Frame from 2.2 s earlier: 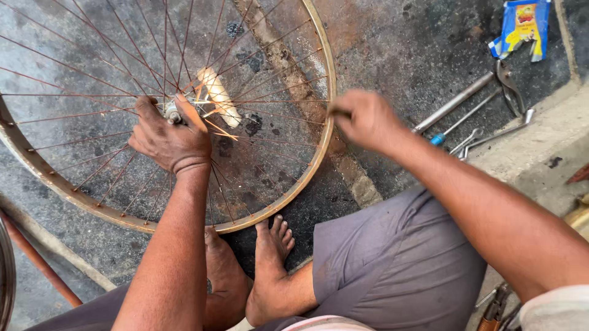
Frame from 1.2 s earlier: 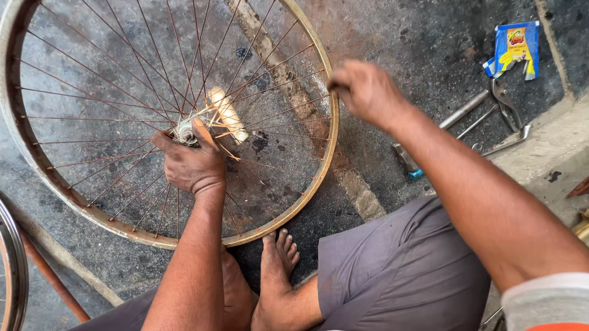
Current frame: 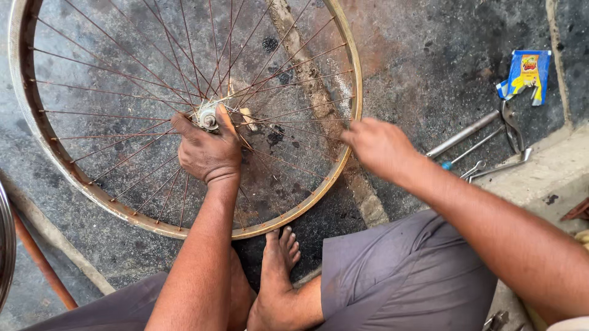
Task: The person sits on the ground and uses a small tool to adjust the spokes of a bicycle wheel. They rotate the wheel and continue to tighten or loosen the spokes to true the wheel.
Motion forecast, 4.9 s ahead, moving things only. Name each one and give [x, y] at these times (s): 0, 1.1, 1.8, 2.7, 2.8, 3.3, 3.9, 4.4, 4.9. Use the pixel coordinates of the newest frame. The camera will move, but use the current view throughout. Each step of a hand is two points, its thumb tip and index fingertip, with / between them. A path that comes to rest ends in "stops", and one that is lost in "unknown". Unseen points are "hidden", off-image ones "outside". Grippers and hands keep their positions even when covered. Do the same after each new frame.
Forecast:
small piece of sandpaper: [346, 136] hidden [361, 65] [362, 70] [361, 88] [371, 83] [383, 76] [367, 91] [353, 104]
left hand: [220, 106]/[175, 114] [221, 107]/[171, 114] [221, 104]/[177, 111] [220, 105]/[181, 112] [220, 104]/[180, 111] [218, 104]/[173, 112] [222, 119]/[180, 128] [230, 112]/[177, 78] [231, 110]/[176, 78]
right hand: [357, 132]/[350, 128] [356, 97]/[359, 99] [361, 67]/[363, 71] [361, 74]/[361, 74] [362, 92]/[362, 90] [359, 141]/[352, 132] [385, 78]/[384, 74] [354, 66]/[353, 67] [367, 115]/[367, 117]

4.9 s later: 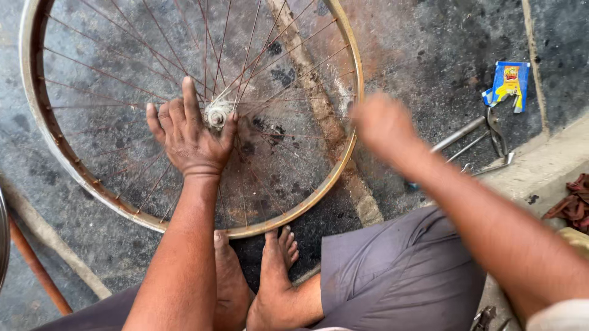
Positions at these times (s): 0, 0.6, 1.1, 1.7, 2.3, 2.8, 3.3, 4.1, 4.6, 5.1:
rusty spoked bicycle wheel: [195, 96] [200, 101] [198, 98] [194, 94] [203, 85] [205, 82] [208, 84] [206, 87] [213, 99] [200, 93]
small piece of sandpaper: [352, 109] hidden hidden hidden hidden hidden [359, 126] [361, 104] [386, 136] [379, 120]
left hand: [236, 111]/[183, 79] [238, 114]/[187, 79] [237, 112]/[187, 77] [235, 112]/[183, 76] [237, 110]/[185, 70] [236, 108]/[186, 73] [239, 110]/[188, 75] [236, 110]/[185, 75] [234, 111]/[183, 80] [216, 103]/[183, 104]
right hand: [365, 120]/[365, 122] [358, 109]/[358, 108] [356, 141]/[357, 143] [342, 156]/[341, 153] [351, 5]/[352, 10] [375, 107]/[372, 110] [367, 121]/[363, 119] [366, 115]/[365, 114] [384, 135]/[383, 130] [381, 127]/[381, 114]

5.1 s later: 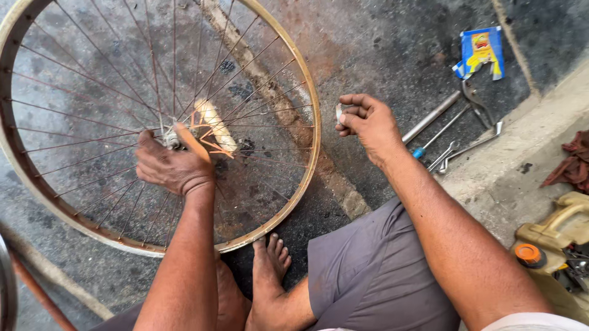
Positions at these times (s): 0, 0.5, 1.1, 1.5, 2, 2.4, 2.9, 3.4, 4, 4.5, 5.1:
small piece of sandpaper: [340, 113] [332, 105] [322, 95] [315, 89] [317, 92] [319, 95] [321, 99] [347, 127] [346, 110] [310, 68] [306, 69]
left hand: [179, 127]/[147, 133] [179, 127]/[144, 129] [178, 127]/[142, 130] [180, 125]/[147, 127] [180, 124]/[146, 127] [180, 126]/[143, 129] [177, 125]/[145, 129] [180, 125]/[149, 131] [190, 123]/[126, 101] [182, 119]/[144, 103] [182, 119]/[144, 103]
right hand: [342, 119]/[341, 106] [302, 48]/[303, 50] [289, 34]/[294, 37] [317, 88]/[320, 92] [323, 111]/[321, 112] [294, 35]/[300, 44] [325, 108]/[325, 109] [349, 130]/[352, 119] [347, 112]/[346, 106] [309, 67]/[311, 67] [309, 74]/[312, 75]

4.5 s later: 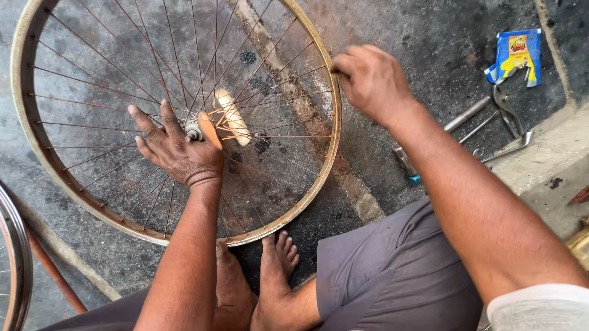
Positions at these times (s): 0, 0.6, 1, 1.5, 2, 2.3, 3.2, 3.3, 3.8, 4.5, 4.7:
small piece of sandpaper: [335, 70] [330, 71] [340, 90] hidden hidden hidden hidden hidden hidden hidden hidden
left hand: [200, 115]/[163, 97] [201, 115]/[164, 97] [202, 114]/[168, 102] [202, 116]/[169, 102] [206, 115]/[173, 107] [202, 115]/[171, 106] [206, 115]/[175, 107] [205, 113]/[167, 100] [205, 114]/[173, 102] [202, 114]/[172, 105] [205, 116]/[174, 109]
right hand: [334, 69]/[336, 69] [333, 75]/[336, 77] [342, 100]/[341, 98] [339, 95]/[340, 96] [331, 76]/[338, 83] [311, 33]/[316, 36] [353, 120]/[349, 121] [343, 135]/[336, 132] [341, 139]/[340, 137] [308, 206]/[310, 205] [323, 185]/[324, 183]

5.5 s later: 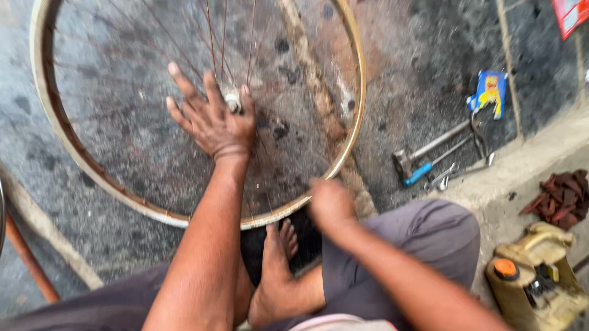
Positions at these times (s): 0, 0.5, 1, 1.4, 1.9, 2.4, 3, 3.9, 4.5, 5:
rusty spoked bicycle wheel: [202, 83] [215, 73] [216, 67] [218, 65] [215, 63] [212, 64] [228, 70] [225, 58] [221, 63] [218, 59]
small piece of sandpaper: hidden [390, 134] [369, 76] [375, 83] [372, 111] [368, 137] [387, 124] [364, 115] hidden hidden
left hand: [241, 85]/[204, 72] [231, 77]/[197, 68] [232, 75]/[199, 65] [233, 73]/[198, 61] [230, 72]/[196, 66] [229, 74]/[195, 68] [250, 82]/[183, 58] [246, 78]/[227, 45] stops
right hand: [317, 190]/[315, 190] [390, 132]/[389, 128] [371, 79]/[370, 79] [371, 88]/[378, 91] [360, 132]/[360, 132] [370, 140]/[367, 136] [387, 126]/[387, 121] [368, 119]/[365, 117] [366, 116]/[361, 113] [355, 144]/[353, 142]

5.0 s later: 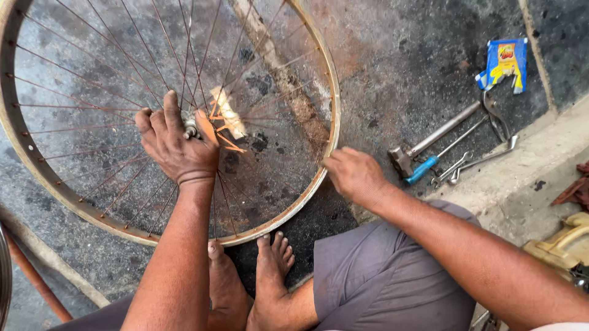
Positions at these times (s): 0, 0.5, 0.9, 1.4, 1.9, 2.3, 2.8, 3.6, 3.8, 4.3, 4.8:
left hand: [199, 113]/[173, 93] [201, 113]/[172, 90] [197, 110]/[170, 94] [200, 123]/[174, 99] [200, 121]/[174, 99] [201, 122]/[175, 101] [188, 115]/[159, 112] [190, 113]/[161, 107] [191, 109]/[159, 103] [192, 111]/[161, 106] [189, 114]/[157, 108]
right hand: [332, 160]/[330, 157] [339, 156]/[331, 149] [339, 120]/[340, 121] [336, 68]/[335, 77] [336, 157]/[330, 147] [336, 178]/[332, 172] [354, 108]/[352, 105] [345, 90]/[343, 93] [339, 152]/[333, 148] [340, 161]/[334, 155] [335, 159]/[330, 153]

